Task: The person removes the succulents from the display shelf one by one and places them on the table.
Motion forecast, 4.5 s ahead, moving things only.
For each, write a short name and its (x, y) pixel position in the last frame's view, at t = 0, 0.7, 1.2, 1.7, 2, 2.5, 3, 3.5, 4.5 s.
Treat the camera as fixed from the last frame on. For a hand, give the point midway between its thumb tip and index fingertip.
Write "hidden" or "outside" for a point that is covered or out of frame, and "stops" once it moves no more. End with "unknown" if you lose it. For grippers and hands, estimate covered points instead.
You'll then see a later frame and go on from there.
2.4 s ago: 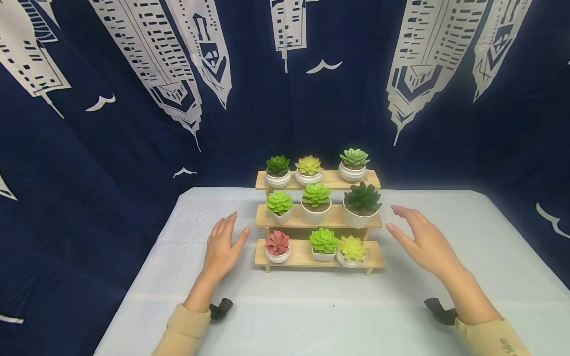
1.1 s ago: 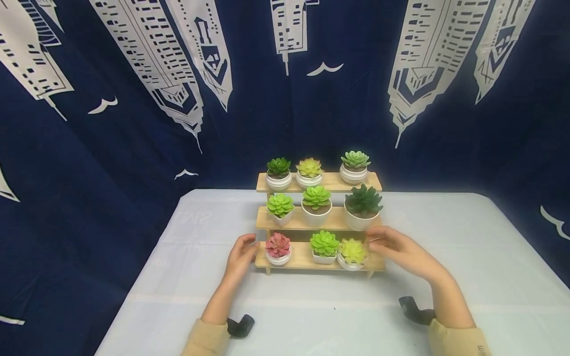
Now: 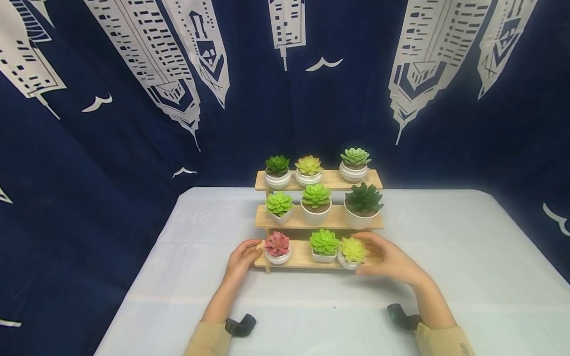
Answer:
yellow-green succulent in round white pot: (352, 253) (352, 254) (365, 250) (393, 240) (399, 233) (403, 228) (407, 220) (403, 215) (396, 214)
right hand: (361, 252) (359, 255) (371, 250) (399, 239) (406, 234) (409, 227) (415, 219) (411, 215) (410, 212)

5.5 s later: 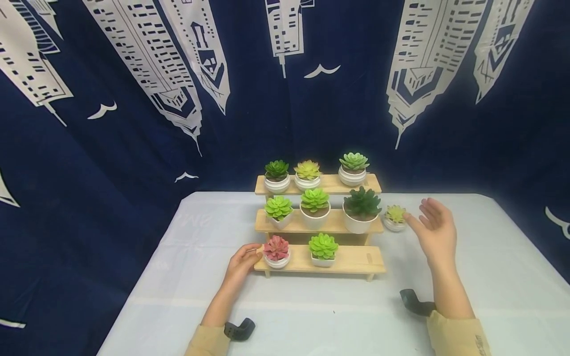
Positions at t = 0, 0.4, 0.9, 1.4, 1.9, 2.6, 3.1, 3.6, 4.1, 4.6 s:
bright green succulent in square white pot: (323, 250) (323, 250) (323, 250) (323, 250) (323, 250) (323, 250) (323, 250) (326, 246) (336, 239) (354, 230)
right hand: (425, 206) (421, 203) (394, 214) (367, 227) (348, 240) (340, 250) (335, 250) (339, 248) (349, 241) (368, 232)

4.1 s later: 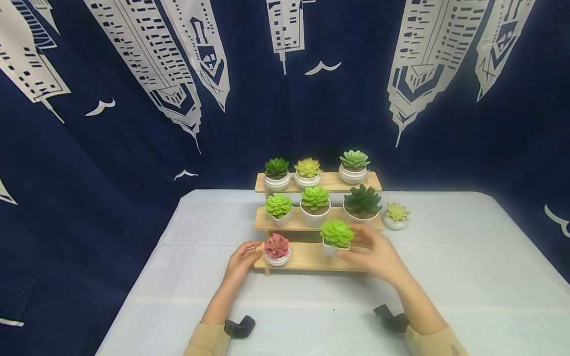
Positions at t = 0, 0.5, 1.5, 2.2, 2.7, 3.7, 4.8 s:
bright green succulent in square white pot: (337, 237) (355, 229) (400, 216) (410, 218) (411, 223) (405, 237) (405, 238)
right hand: (350, 239) (369, 231) (411, 219) (425, 220) (424, 225) (417, 240) (422, 231)

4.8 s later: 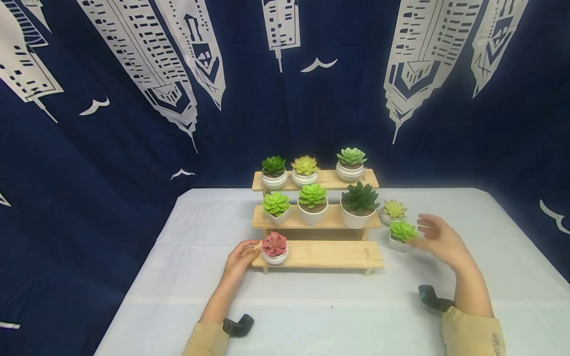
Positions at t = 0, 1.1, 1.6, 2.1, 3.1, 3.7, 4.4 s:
right hand: (419, 227) (408, 218) (393, 221) (374, 223) (340, 235) (318, 244) (300, 245)

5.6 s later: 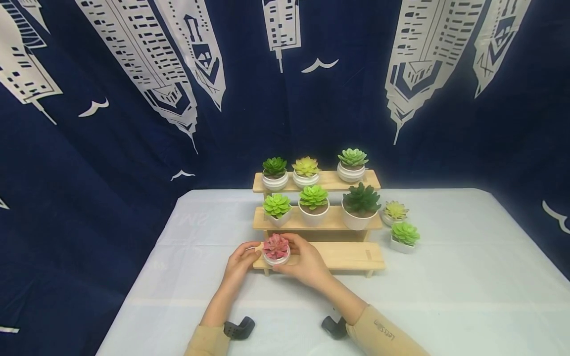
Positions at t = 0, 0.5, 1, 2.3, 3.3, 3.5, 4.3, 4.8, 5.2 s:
pink succulent in round white pot: (276, 249) (281, 251) (294, 248) (352, 249) (392, 262) (400, 263) (412, 267) stops
right hand: (282, 251) (286, 253) (299, 252) (358, 250) (396, 261) (404, 263) (417, 269) stops

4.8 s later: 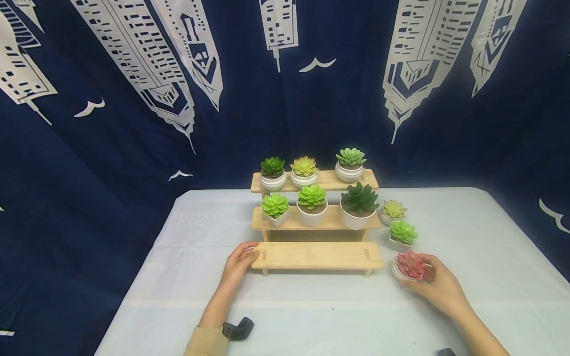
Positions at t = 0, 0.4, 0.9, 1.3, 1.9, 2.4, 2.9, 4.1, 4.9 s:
dark green succulent in large white pot: (358, 206) (358, 206) (358, 206) (358, 206) (358, 206) (358, 206) (358, 206) (359, 206) (388, 200)
right hand: (415, 269) (415, 267) (414, 260) (413, 249) (404, 230) (391, 220) (380, 214) (366, 207) (394, 201)

